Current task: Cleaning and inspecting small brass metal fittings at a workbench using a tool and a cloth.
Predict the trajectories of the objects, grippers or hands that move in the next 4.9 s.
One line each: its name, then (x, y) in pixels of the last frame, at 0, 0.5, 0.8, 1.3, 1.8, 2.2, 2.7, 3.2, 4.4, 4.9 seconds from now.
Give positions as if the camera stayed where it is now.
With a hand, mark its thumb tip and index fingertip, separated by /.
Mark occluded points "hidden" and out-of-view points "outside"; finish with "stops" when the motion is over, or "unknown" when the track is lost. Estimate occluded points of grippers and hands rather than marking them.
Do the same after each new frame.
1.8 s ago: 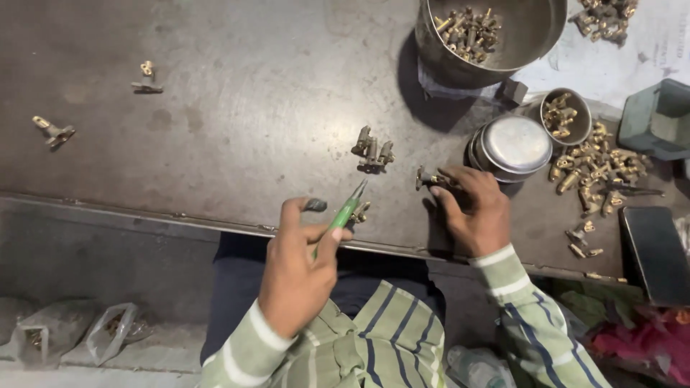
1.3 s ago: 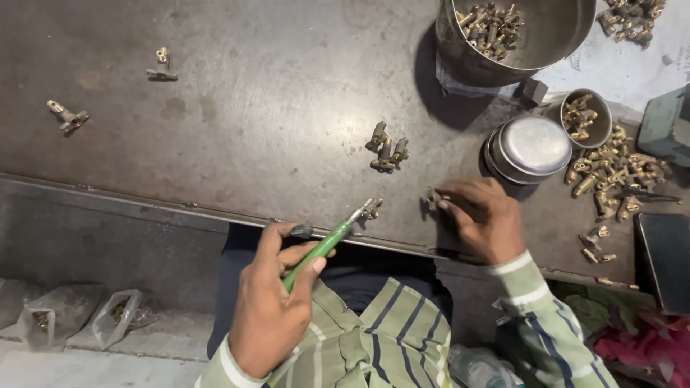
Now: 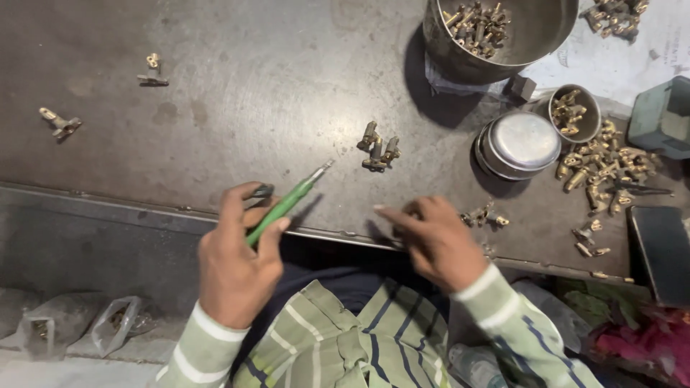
green-handled tool: (290, 200) (270, 217) (326, 219) (310, 210) (409, 237) (421, 254) stops
round steel grease tin: (522, 144) (522, 144) (522, 144) (522, 144) (522, 144) (522, 144) (511, 144) (527, 161) (527, 161) (533, 161)
round steel tin lid: (511, 156) (511, 156) (511, 156) (511, 156) (511, 156) (511, 156) (502, 154) (531, 177) hidden (540, 173)
left hand: (281, 218)/(259, 188) (259, 237)/(232, 211) (311, 234)/(303, 201) (299, 225)/(284, 191) (385, 246)/(407, 212) (376, 249)/(384, 204) (359, 238)/(353, 193) (380, 213)/(367, 172) (500, 189)/(502, 149) (504, 185)/(502, 142)
right hand: (409, 237)/(380, 208) (440, 237)/(428, 213) (487, 224)/(491, 208) (398, 231)/(399, 226) (546, 221)/(557, 229) (498, 171)/(553, 125) (485, 161)/(541, 113) (419, 183)/(419, 170) (531, 181)/(532, 174) (502, 173)/(564, 138)

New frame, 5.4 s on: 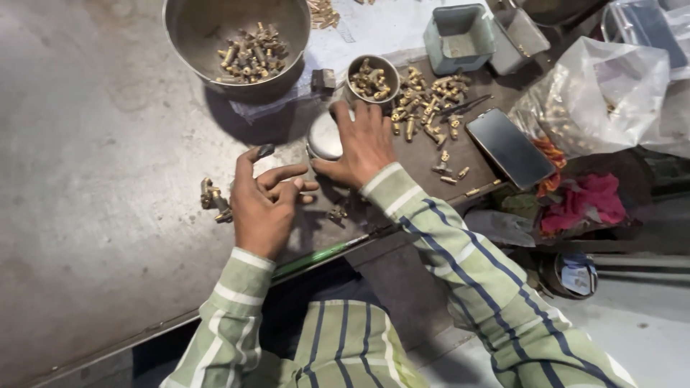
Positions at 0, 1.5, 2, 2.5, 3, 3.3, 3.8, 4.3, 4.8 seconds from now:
round steel grease tin: (337, 136) (323, 153) (322, 148) (327, 151) (330, 147) (337, 140) (339, 140) (331, 143) (334, 148)
round steel tin lid: (334, 147) (312, 169) (310, 179) stops
left hand: (296, 180)/(270, 150) (262, 232)/(233, 199) (336, 260)/(283, 180) (302, 264)/(305, 194) (332, 263)/(305, 185) (304, 269)/(320, 200) (325, 277)/(314, 191) (259, 236)/(301, 181) (276, 247)/(289, 180)
right hand: (320, 164)/(336, 106) (304, 186)/(319, 122) (368, 110)/(311, 110) (369, 118)/(325, 118) (378, 120)/(332, 116) (383, 115)/(335, 110) (386, 114)/(337, 106) (374, 116)/(325, 115) (378, 122)/(328, 118)

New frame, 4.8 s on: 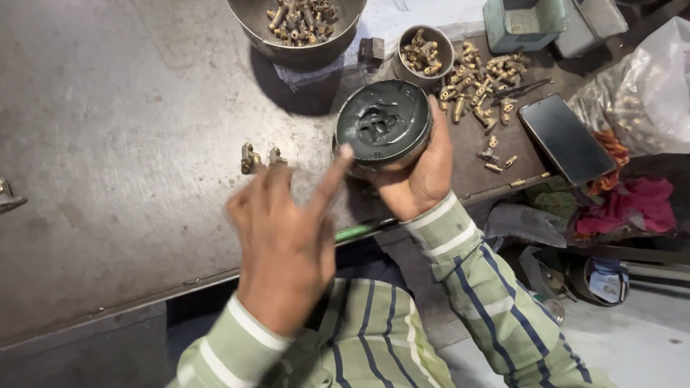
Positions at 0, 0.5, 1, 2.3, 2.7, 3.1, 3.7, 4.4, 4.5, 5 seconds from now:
round steel grease tin: (384, 124) (382, 121) (380, 129) (382, 103) stops
red and orange cloth: (609, 162) (609, 162) (609, 162) (609, 162) (609, 162) (623, 160) (445, 193) (187, 240) (181, 250) (213, 223)
left hand: (320, 219)/(346, 151) (353, 256)/(338, 147) (307, 265)/(267, 162) (380, 160)/(343, 93) (441, 178)/(419, 102) (458, 188)/(436, 114) (446, 192)/(424, 123) (180, 258)/(93, 232) (166, 268)/(61, 246) (159, 280)/(41, 270)
right hand: (439, 99)/(385, 91) (438, 98)/(376, 89) (375, 108)/(364, 88) (426, 123)/(429, 111) (645, 154)/(648, 156) (614, 158)/(611, 164) unknown

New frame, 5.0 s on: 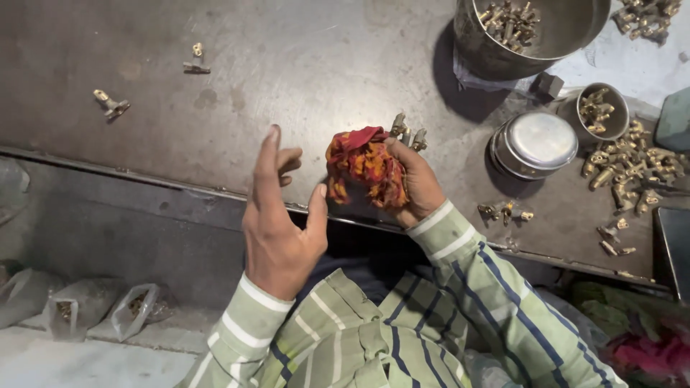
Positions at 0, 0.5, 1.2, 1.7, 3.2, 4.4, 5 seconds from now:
red and orange cloth: (367, 167) (366, 164) (373, 186) (387, 159) (376, 186) (356, 149) (352, 195)
left hand: (318, 189)/(271, 128) (341, 225)/(336, 218) (361, 233)/(356, 226) (361, 194)/(378, 134) (364, 223)/(361, 187) (372, 211)/(362, 161) (359, 199)/(347, 203)
right hand: (386, 142)/(356, 142) (382, 124)/(347, 137) (366, 112)/(354, 134) (394, 117)/(380, 136) (374, 144)/(366, 159) (374, 134)/(345, 140) (360, 160)/(313, 175)

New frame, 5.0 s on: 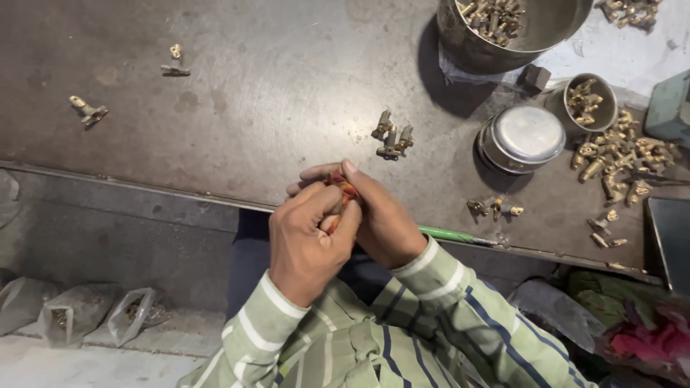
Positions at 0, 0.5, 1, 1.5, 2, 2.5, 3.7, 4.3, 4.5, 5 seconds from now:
green-handled tool: (453, 236) (453, 236) (453, 236) (453, 236) (453, 236) (453, 236) (432, 232) (430, 233) (437, 234) (515, 196)
red and orange cloth: (342, 197) (366, 180) (361, 184) (379, 182) (368, 184) (336, 217) (220, 151) (331, 138) (332, 87) (455, 213)
left hand: (350, 201)/(338, 205) (352, 215)/(345, 160) (351, 219)/(355, 197) (372, 217)/(373, 227) (370, 222)/(353, 208) (314, 182)/(332, 189) (212, 165)/(198, 129) (320, 142)/(336, 129) (326, 118)/(340, 93) (433, 233)/(451, 210)
right hand: (352, 162)/(304, 177) (372, 149)/(337, 138) (347, 163)/(336, 177) (387, 129)/(352, 167) (381, 136)/(354, 162) (326, 216)/(319, 168) (445, 228)/(445, 218) (433, 237)/(443, 231) (439, 239)/(444, 232) (520, 205)/(507, 213)

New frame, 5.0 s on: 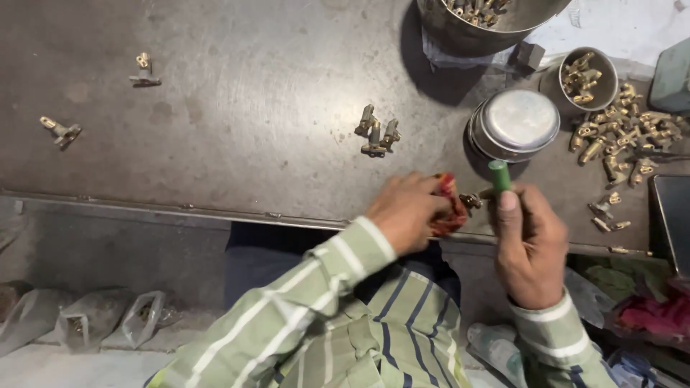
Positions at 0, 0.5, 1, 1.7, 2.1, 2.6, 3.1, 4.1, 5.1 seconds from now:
green-handled tool: (502, 189) (506, 197) (471, 210) (436, 276) (398, 259) (375, 202) (445, 188) (528, 200) (369, 181)
red and orange cloth: (446, 205) (92, 153) (71, 176) (439, 236) (426, 242) (474, 224) (473, 242) (657, 262) (679, 253)
left hand: (425, 227)/(442, 202) (100, 178)/(102, 157) (109, 184)/(93, 173) (439, 299)/(434, 260) (376, 254)/(365, 255) (367, 260)/(382, 231) (443, 223)/(436, 219) (492, 228)/(489, 228) (347, 199)/(340, 189)
right hand: (510, 196)/(498, 204) (512, 205)/(503, 218) (479, 198)/(463, 196) (424, 247)/(433, 224) (451, 249)/(450, 248) (500, 214)/(503, 203) (476, 242)/(482, 199) (636, 268)/(656, 277) (490, 235)/(496, 227)

